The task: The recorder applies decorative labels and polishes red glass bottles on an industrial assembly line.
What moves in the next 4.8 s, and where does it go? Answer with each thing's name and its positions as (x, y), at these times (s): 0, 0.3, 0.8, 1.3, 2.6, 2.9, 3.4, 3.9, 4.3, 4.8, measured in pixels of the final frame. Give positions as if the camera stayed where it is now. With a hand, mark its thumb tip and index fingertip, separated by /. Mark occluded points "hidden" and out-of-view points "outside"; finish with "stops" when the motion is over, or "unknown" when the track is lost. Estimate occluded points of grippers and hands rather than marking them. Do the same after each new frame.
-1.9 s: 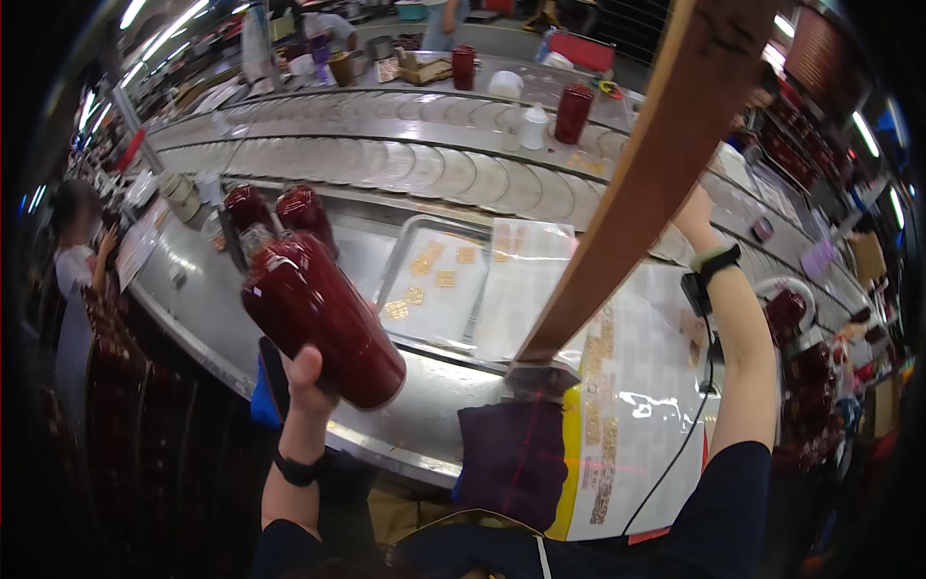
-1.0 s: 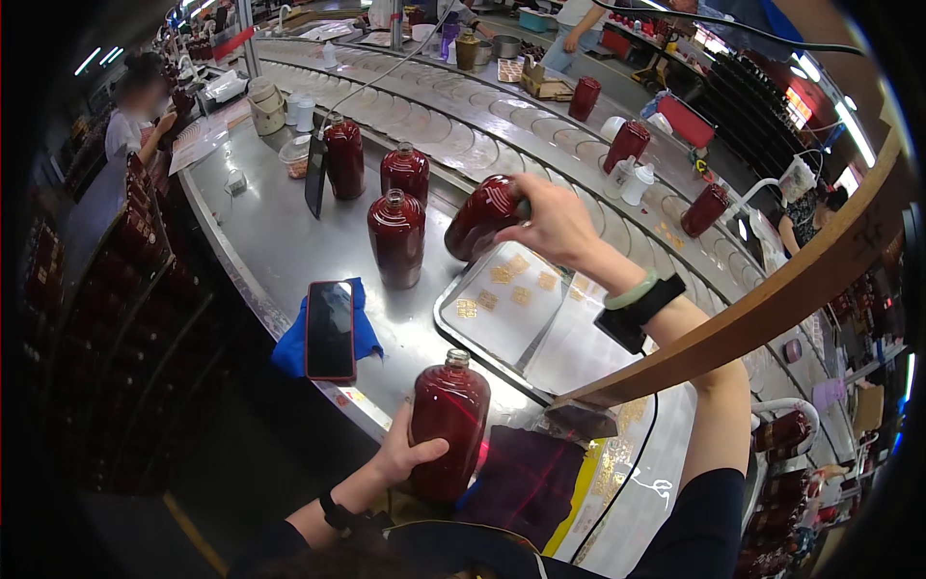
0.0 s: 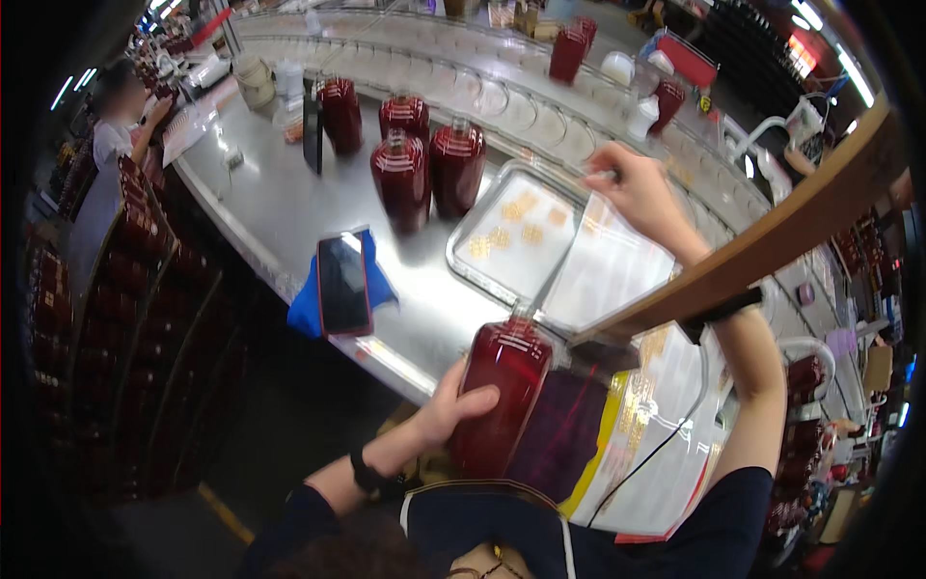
red glass bottle: (501, 394) (520, 401) (573, 425) (575, 401) (570, 405) (576, 409) (577, 408) (571, 406) stops
left hand: (492, 392)/(509, 355) (506, 377)/(539, 373) (570, 411)/(576, 399) (572, 400)/(575, 397) (298, 436)/(310, 447) (300, 448)/(314, 457) (297, 470)/(313, 478) (289, 466)/(303, 480) (388, 375)/(411, 357) (589, 389)/(585, 362)
right hand: (587, 186)/(595, 168) (714, 426)/(720, 414) (527, 492)/(615, 432) (542, 464)/(617, 423) (550, 472)/(596, 431) stops

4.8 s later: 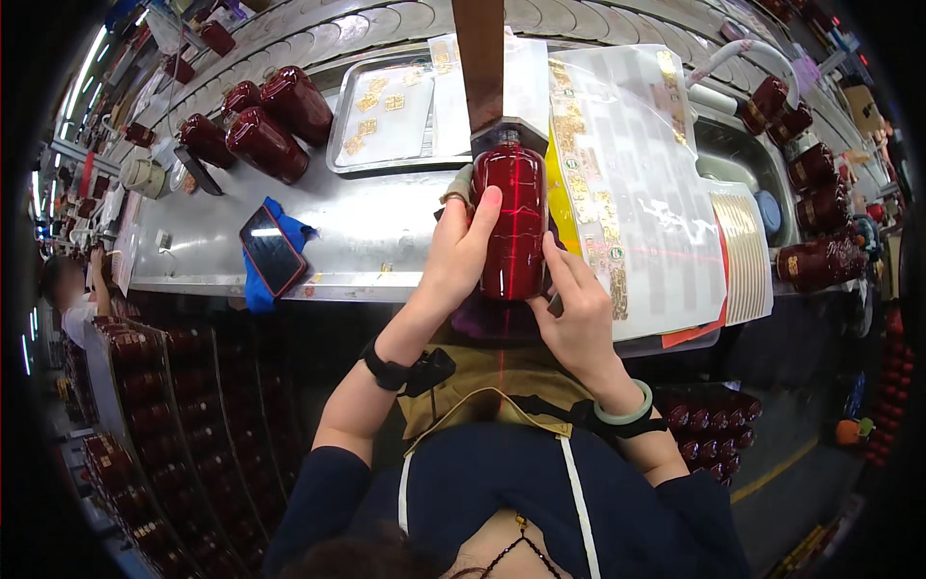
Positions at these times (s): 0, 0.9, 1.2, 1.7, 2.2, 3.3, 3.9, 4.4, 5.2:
thin gold decal strip: hidden hidden hidden hidden hidden (667, 238) (521, 306) (514, 297) (515, 295)
small metal snips: hidden hidden hidden hidden hidden (712, 274) (591, 325) (573, 309) (573, 307)
left hand: (494, 189)/(489, 173) (405, 121)/(397, 107) (397, 117)/(399, 112) (417, 137)/(403, 101) (516, 237)/(483, 180) (505, 290)/(468, 211) (484, 301)/(470, 236) (496, 291)/(473, 240) (493, 289)/(472, 241)
right hand: (538, 300)/(547, 234) (540, 310)/(545, 243) (536, 305)/(544, 239) (611, 228)/(609, 209) (751, 211)/(760, 217) (682, 253)/(685, 252) (546, 307)/(551, 304) (529, 299)/(540, 299) (532, 294)/(545, 299)

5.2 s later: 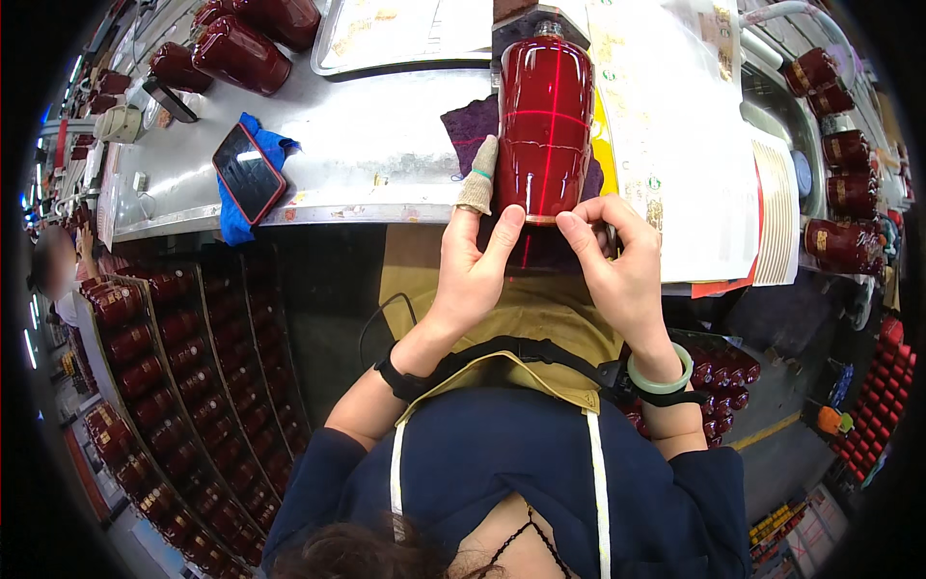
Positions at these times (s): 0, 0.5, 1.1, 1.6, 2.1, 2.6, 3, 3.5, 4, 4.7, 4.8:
small metal snips: (611, 240) (610, 241) (609, 237) (611, 238) (628, 244) (639, 244) stops
left hand: (515, 209)/(489, 149) (517, 208)/(489, 147) (513, 205)/(484, 142) (522, 225)/(530, 207) (508, 218)/(511, 211) (506, 218)/(512, 209) (513, 217)/(511, 198) (517, 211)/(501, 152) (517, 207)/(498, 148) (517, 207)/(489, 146) (518, 207)/(489, 145)
right hand: (563, 219)/(576, 226) (562, 218)/(574, 226) (559, 218)/(578, 226) (558, 217)/(579, 225) (582, 226)/(594, 231) (594, 228)/(601, 233) (597, 227)/(603, 230) (585, 233)/(596, 236) stops

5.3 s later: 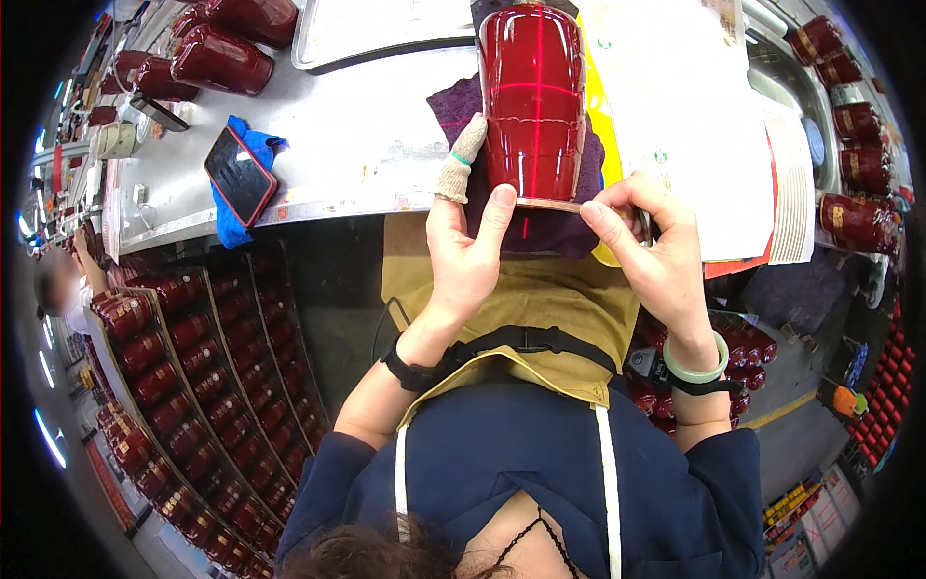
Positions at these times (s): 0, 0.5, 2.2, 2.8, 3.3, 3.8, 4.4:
small metal snips: (645, 226) (646, 224) (640, 213) (646, 219) (646, 214) (644, 225) (674, 229)
left hand: (508, 187)/(475, 127) (510, 188)/(479, 126) (510, 201)/(514, 184) (508, 197)/(507, 182) (512, 199)/(510, 180) (516, 200)/(511, 176) (509, 195)/(499, 178)
right hand: (588, 213)/(600, 216) (589, 212)/(599, 215) (587, 199)/(598, 202) (589, 208)/(599, 210) (593, 196)/(603, 202) (581, 215)/(595, 216) (613, 210)/(626, 212)

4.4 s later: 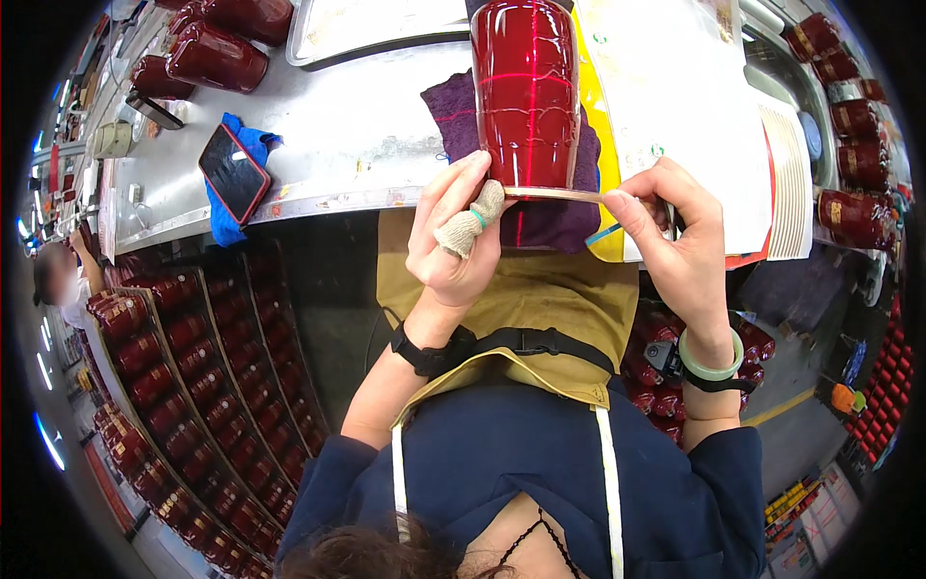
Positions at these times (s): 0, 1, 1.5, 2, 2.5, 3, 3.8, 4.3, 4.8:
small metal snips: (671, 221) (678, 234) (673, 226) (668, 221) (647, 213) (660, 238) (657, 214) (648, 208) (640, 211)
left hand: (504, 189)/(493, 171) (504, 194)/(493, 171) (500, 194)/(490, 168) (509, 194)/(506, 177) (503, 189)/(494, 162) (505, 192)/(490, 164) (503, 191)/(493, 167) (525, 195)/(530, 175) (507, 192)/(505, 168)
right hand: (610, 203)/(622, 204) (615, 210)/(629, 212) (611, 202)/(624, 207) (610, 200)/(622, 205) (590, 197)/(603, 200) (585, 217)/(599, 217) (598, 197)/(612, 200) (593, 191)/(606, 193) (584, 196)/(600, 200)

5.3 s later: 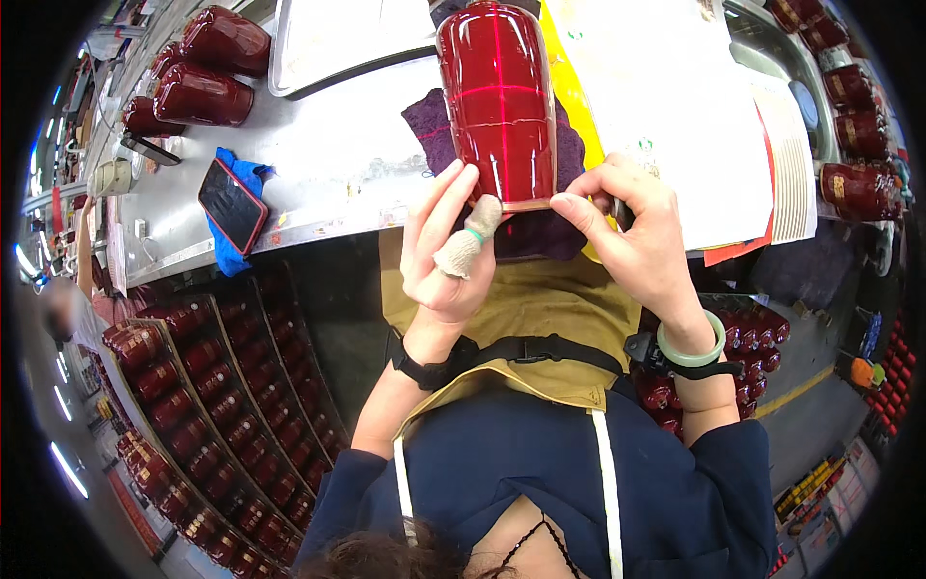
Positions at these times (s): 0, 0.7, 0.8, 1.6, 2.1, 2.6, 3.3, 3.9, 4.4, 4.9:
small metal snips: (618, 211) (620, 209) (619, 207) (616, 206) (619, 208) (617, 205) (611, 205) (609, 207) (620, 196) (589, 201)
right hand: (562, 203)/(578, 203) (561, 198)/(579, 200) (559, 200)/(579, 200) (556, 199)/(576, 200) (559, 199)/(580, 202) (555, 198)/(577, 200) (550, 196)/(571, 196) (550, 195)/(568, 197) (561, 181)/(580, 186) (540, 188)/(559, 200)

